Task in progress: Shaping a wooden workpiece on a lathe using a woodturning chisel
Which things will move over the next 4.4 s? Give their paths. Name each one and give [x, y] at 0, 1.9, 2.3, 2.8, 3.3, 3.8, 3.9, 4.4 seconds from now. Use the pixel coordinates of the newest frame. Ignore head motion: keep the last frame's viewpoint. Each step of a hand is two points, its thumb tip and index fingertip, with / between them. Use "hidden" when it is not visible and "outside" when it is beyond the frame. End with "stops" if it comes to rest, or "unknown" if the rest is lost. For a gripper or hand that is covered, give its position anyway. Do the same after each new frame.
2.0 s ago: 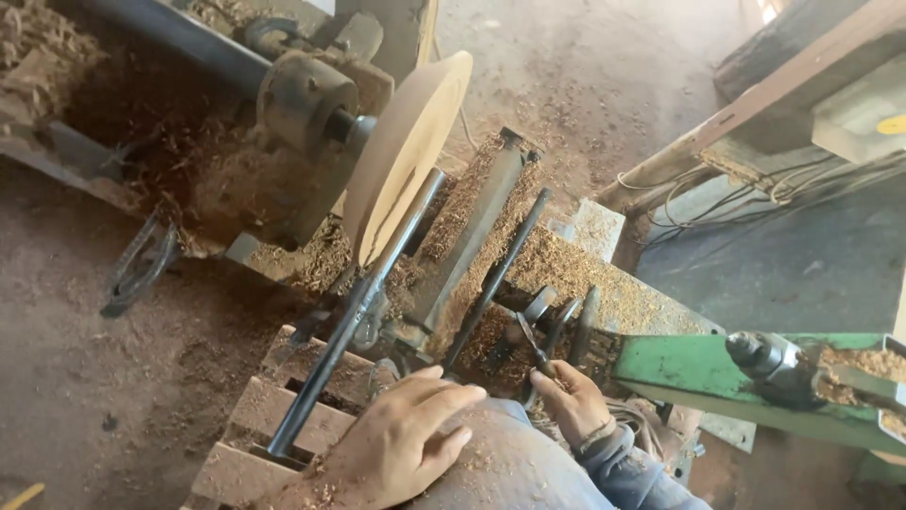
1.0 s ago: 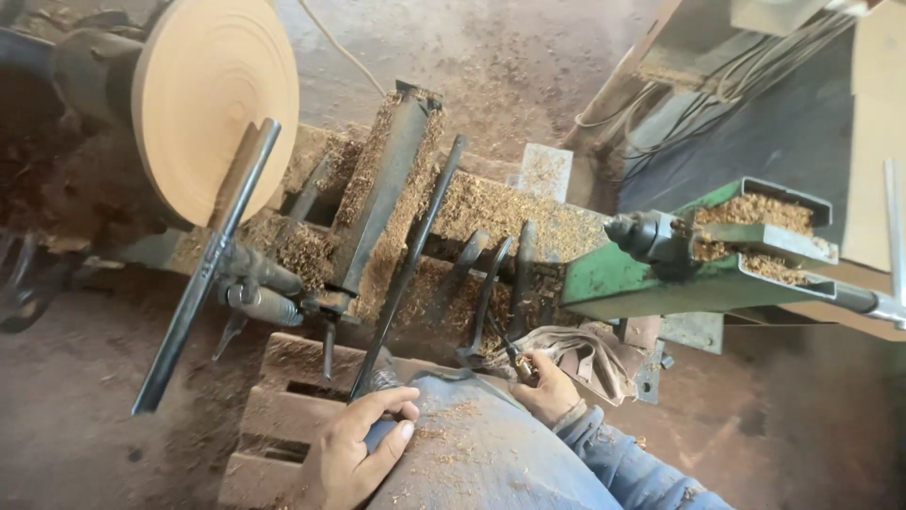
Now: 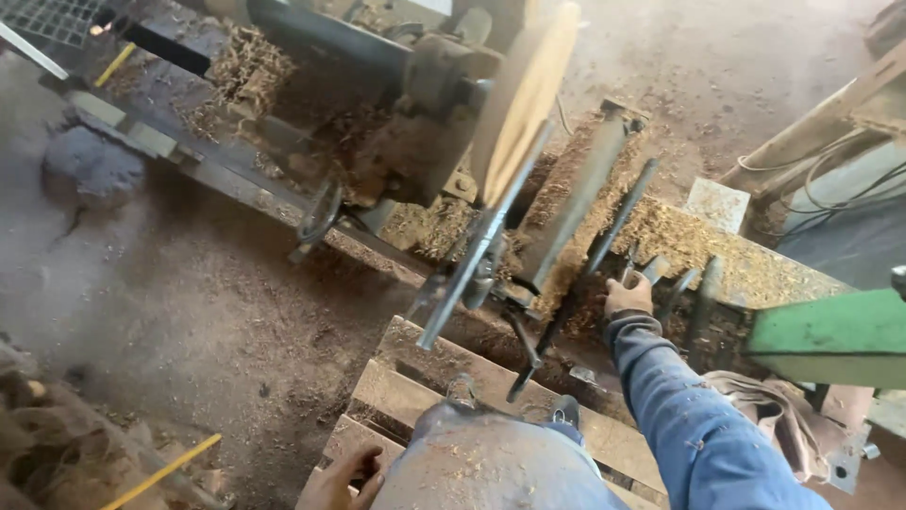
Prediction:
large dark-handled woodturning chisel: hidden hidden [483, 401] [897, 335] [666, 324] [603, 294] [600, 285] [607, 261]
small thin metal tool: [628, 271] [596, 270] stops

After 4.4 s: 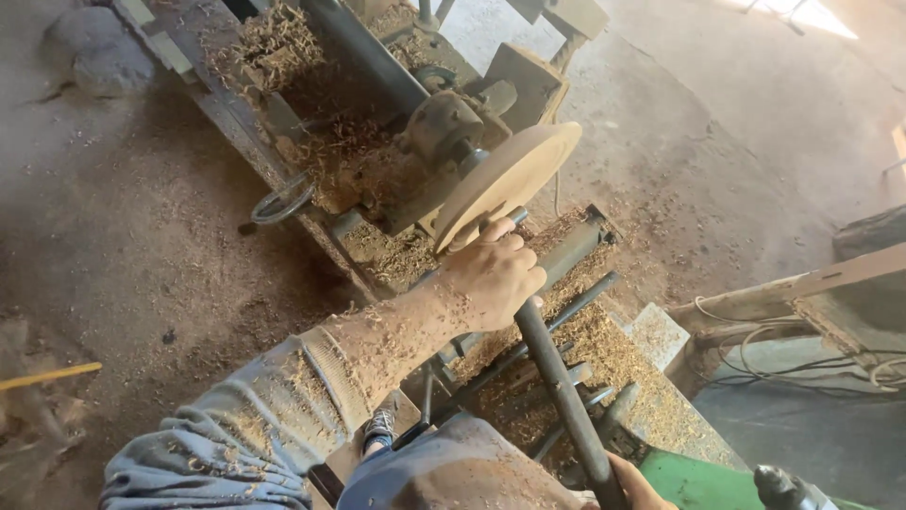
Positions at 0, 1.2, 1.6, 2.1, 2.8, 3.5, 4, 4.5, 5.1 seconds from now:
large dark-handled woodturning chisel: [548, 360] [552, 350] [550, 352] [540, 359] [536, 362] [531, 377] [527, 374] stops
left hand: [531, 285]/[524, 292] [517, 283]/[518, 288] [516, 280]/[512, 293] [515, 275]/[510, 287] [531, 298]/[525, 304] [514, 313]/[520, 314] [513, 315]/[515, 314] [514, 313]/[518, 315] [525, 303]/[519, 312]
right hand: [582, 506]/[592, 450] [619, 481]/[616, 439] [613, 490]/[616, 425] [596, 504]/[594, 437] outside/[580, 443] outside/[567, 444] outside/[560, 443] outside/[561, 448] outside/[556, 441]

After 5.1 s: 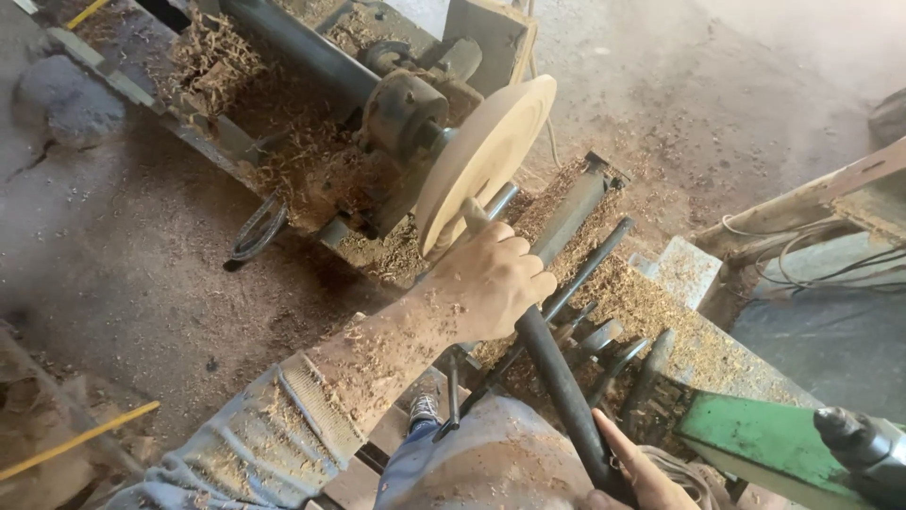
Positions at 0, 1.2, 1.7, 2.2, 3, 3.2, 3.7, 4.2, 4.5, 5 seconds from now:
large dark-handled woodturning chisel: [546, 354] [539, 354] [537, 352] [532, 351] [532, 348] [533, 348] [534, 346] [534, 345] [541, 334] [543, 339]
left hand: [529, 288]/[525, 299] [542, 286]/[540, 298] [543, 284]/[538, 298] [540, 283]/[538, 297] [539, 280]/[540, 293] [539, 281]/[541, 292] [537, 279]/[539, 291] [534, 276]/[536, 291] [551, 285]/[537, 292] [544, 267]/[541, 286]
right hand: [589, 491]/[594, 413] [572, 497]/[578, 416] [569, 498]/[577, 413] [561, 495]/[570, 417] [556, 494]/[566, 417] [556, 494]/[567, 416] [559, 493]/[570, 414] [561, 490]/[573, 413] [564, 487]/[576, 409] [578, 486]/[585, 409]

